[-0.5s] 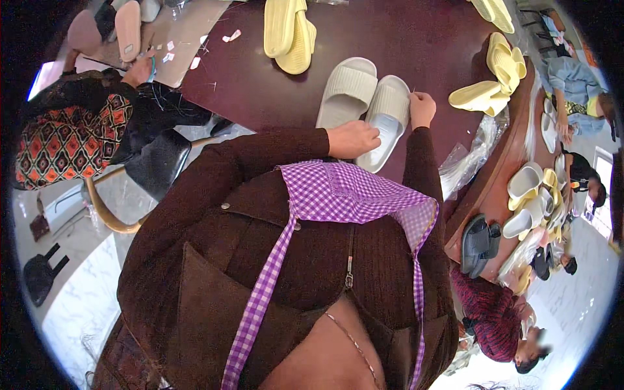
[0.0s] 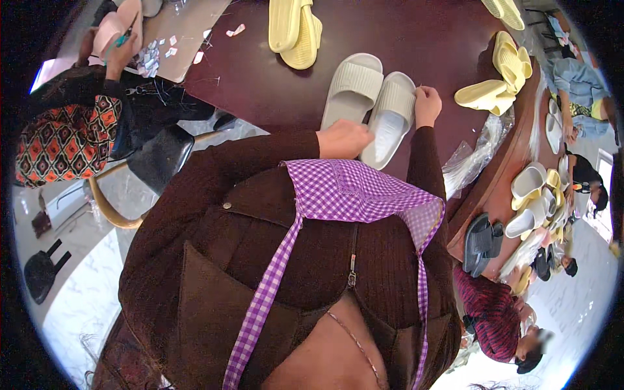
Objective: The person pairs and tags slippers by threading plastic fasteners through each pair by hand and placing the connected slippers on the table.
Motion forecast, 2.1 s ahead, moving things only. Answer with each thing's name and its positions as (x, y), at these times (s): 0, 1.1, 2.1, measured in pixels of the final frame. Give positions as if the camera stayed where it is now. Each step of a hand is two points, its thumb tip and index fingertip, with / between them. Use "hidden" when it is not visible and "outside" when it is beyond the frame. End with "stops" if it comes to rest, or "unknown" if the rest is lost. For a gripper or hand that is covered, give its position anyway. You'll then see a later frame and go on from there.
left hand: (359, 143)/(360, 139) (357, 130)/(358, 126) (357, 113)/(361, 108)
right hand: (419, 89)/(422, 88) (419, 87)/(421, 87) (377, 60)/(375, 57)

